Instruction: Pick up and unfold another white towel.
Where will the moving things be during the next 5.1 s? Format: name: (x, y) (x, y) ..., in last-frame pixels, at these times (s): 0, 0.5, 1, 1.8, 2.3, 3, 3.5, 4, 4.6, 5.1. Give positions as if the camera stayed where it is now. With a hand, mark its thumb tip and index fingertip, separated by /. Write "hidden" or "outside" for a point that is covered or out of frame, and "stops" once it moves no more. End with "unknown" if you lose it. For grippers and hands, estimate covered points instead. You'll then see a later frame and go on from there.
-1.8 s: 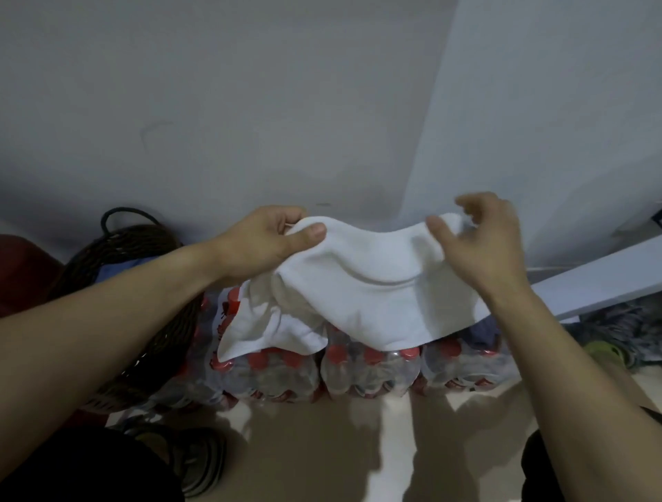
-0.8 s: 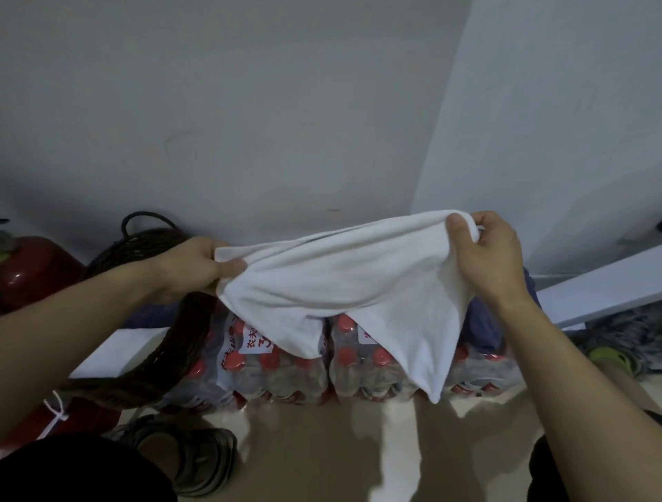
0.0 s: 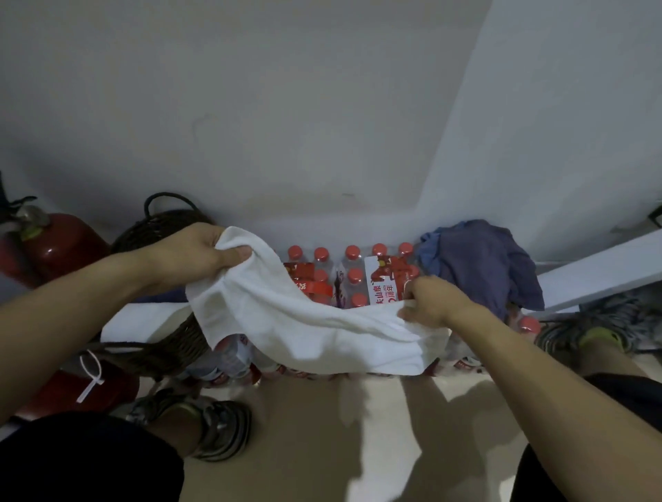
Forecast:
white towel: (305, 326) (314, 322) (333, 345) (341, 303) (352, 307) (367, 316) (338, 315) (340, 317) stops
left hand: (253, 249)/(256, 259) (306, 238)/(301, 250) (348, 224)/(348, 226) (316, 189)/(334, 184) (287, 189)/(300, 191) (275, 251)/(274, 263) (276, 240)/(265, 243) (285, 244)/(264, 244) (289, 300)/(274, 317) (301, 364)/(291, 379)
right hand: (399, 315)/(412, 309) (316, 274)/(319, 263) (320, 293)/(324, 264) (371, 297)/(347, 268) (417, 319)/(391, 311) (417, 257)/(410, 263) (397, 237)/(400, 250) (394, 242)/(412, 250) (400, 310)/(417, 320) (398, 354)/(413, 364)

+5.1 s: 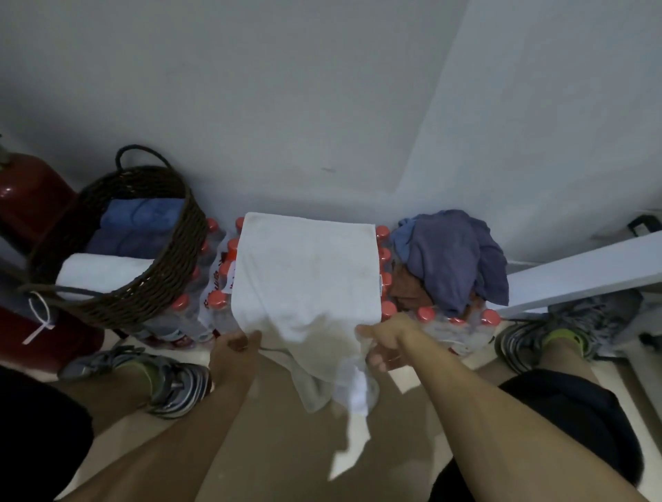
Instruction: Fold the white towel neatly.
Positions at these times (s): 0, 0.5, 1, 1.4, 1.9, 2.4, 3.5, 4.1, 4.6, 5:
white towel: (307, 295) (307, 301) (307, 303) (311, 295) (309, 289) (311, 286) (349, 269) (309, 268) (316, 273) (322, 299)
left hand: (260, 333)/(250, 347) (250, 338)/(246, 341) (214, 313)/(217, 314) (233, 262)/(219, 244) (250, 338)/(236, 340) (254, 334)/(247, 351) (333, 269)/(328, 258) (314, 199)/(305, 218) (274, 171)/(267, 188) (265, 223)/(266, 236)
right hand: (356, 333)/(371, 344) (366, 333)/(369, 336) (383, 319)/(385, 322) (391, 265)/(394, 265) (330, 306)/(331, 293) (327, 314)/(329, 299) (326, 262)/(323, 282) (308, 281)/(298, 280) (371, 269)/(376, 297) (405, 351)/(380, 342)

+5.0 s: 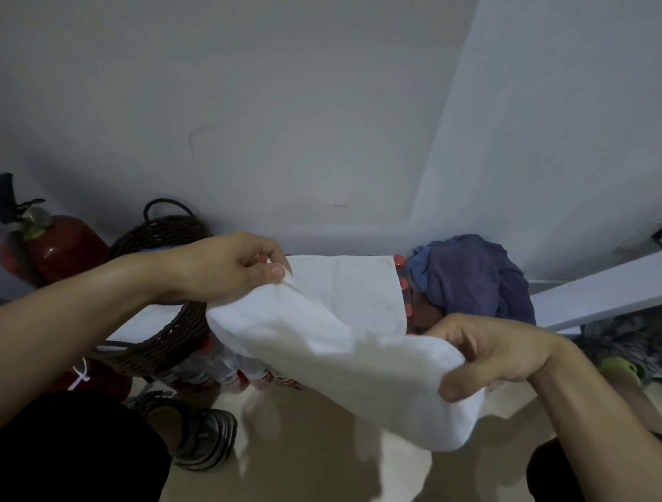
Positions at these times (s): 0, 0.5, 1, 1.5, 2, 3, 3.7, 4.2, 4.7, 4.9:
white towel: (346, 342) (339, 312) (329, 315) (332, 318) (334, 320) (333, 316) (333, 320) (324, 316) (327, 319) (328, 323)
left hand: (287, 270)/(288, 282) (266, 247)/(262, 260) (273, 254)/(256, 264) (267, 255)/(264, 260) (279, 258)/(275, 257) (266, 267)/(275, 266) (270, 263)/(271, 261) (293, 248)/(284, 249) (290, 291)/(285, 291) (278, 311)/(275, 316)
right hand: (434, 391)/(408, 382) (425, 253)/(396, 252) (389, 255)/(392, 280) (392, 253)/(392, 266) (384, 261)/(395, 261) (383, 252)/(382, 246) (384, 248)/(387, 250) (291, 250)/(292, 246) (283, 246)/(286, 247) (280, 251)/(284, 253)

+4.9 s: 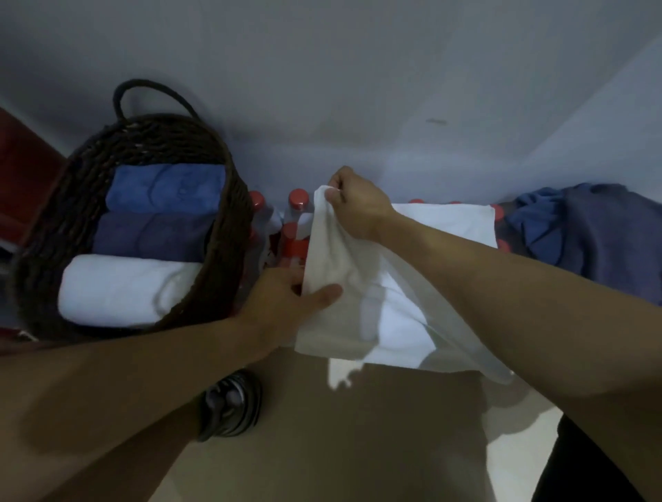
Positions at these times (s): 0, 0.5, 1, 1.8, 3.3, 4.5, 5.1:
white towel: (393, 295) (393, 296) (384, 295) (371, 291) (369, 289) (382, 294) (377, 284)
left hand: (337, 285)/(329, 288) (330, 365)/(321, 383) (294, 381)/(273, 430) (277, 377)/(268, 382) (483, 211)/(470, 214) (476, 196)/(469, 199) (411, 199)/(397, 199)
right hand: (328, 185)/(334, 189) (336, 191)/(331, 198) (311, 192)/(313, 198) (311, 196)/(324, 175) (463, 326)/(505, 340) (485, 359)/(494, 365) (487, 349)/(507, 354)

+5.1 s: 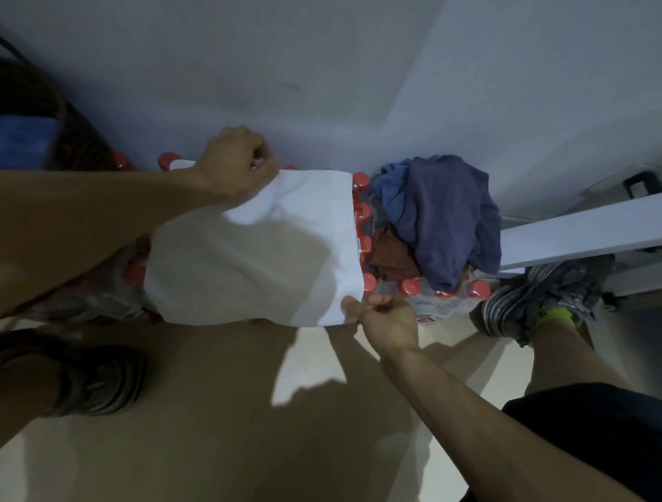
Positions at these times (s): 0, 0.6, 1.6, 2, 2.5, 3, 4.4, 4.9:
white towel: (259, 248) (264, 249) (267, 247) (263, 256) (266, 270) (264, 267) (252, 190) (265, 268)
left hand: (276, 161)/(268, 162) (256, 165)/(247, 156) (181, 319)/(170, 319) (147, 332)/(155, 325) (131, 368)/(154, 341) (141, 374)/(154, 320) (1, 185)/(18, 182) (119, 314)/(133, 318)
right hand: (346, 297)/(365, 301) (344, 311)/(356, 319) (338, 323)/(346, 321) (347, 334)/(354, 334) (352, 347)/(353, 350) (361, 352)/(357, 319) (472, 201)/(452, 224) (373, 309)/(373, 335)

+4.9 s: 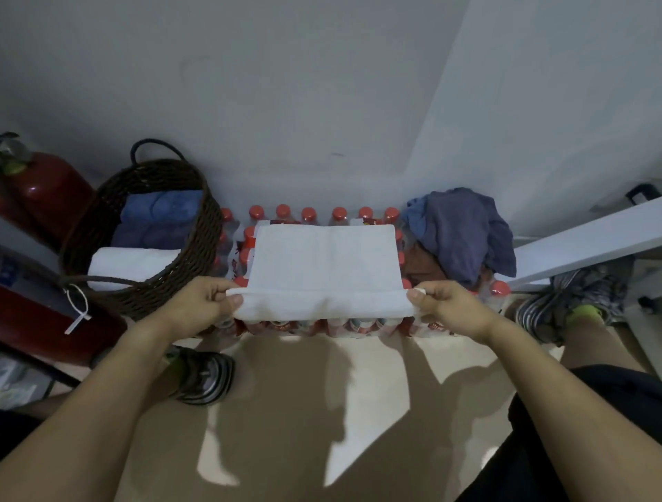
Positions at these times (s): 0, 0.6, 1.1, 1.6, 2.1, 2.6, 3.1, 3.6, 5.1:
white towel: (326, 274) (325, 270) (321, 268) (323, 267) (323, 266) (326, 271) (328, 265) (338, 276) (307, 274)
left hand: (240, 300)/(248, 302) (255, 239)/(257, 246) (262, 232)/(259, 245) (262, 278)/(255, 288) (268, 272)/(260, 277) (282, 263)/(279, 248) (301, 263)/(297, 242) (316, 269)/(312, 244) (292, 285)/(286, 282)
right hand: (407, 291)/(409, 311) (399, 237)/(399, 253) (392, 231)/(395, 248) (387, 264)/(402, 280) (381, 268)/(397, 274) (371, 268)/(389, 275) (386, 240)/(386, 238) (409, 254)/(418, 266) (309, 262)/(293, 247)

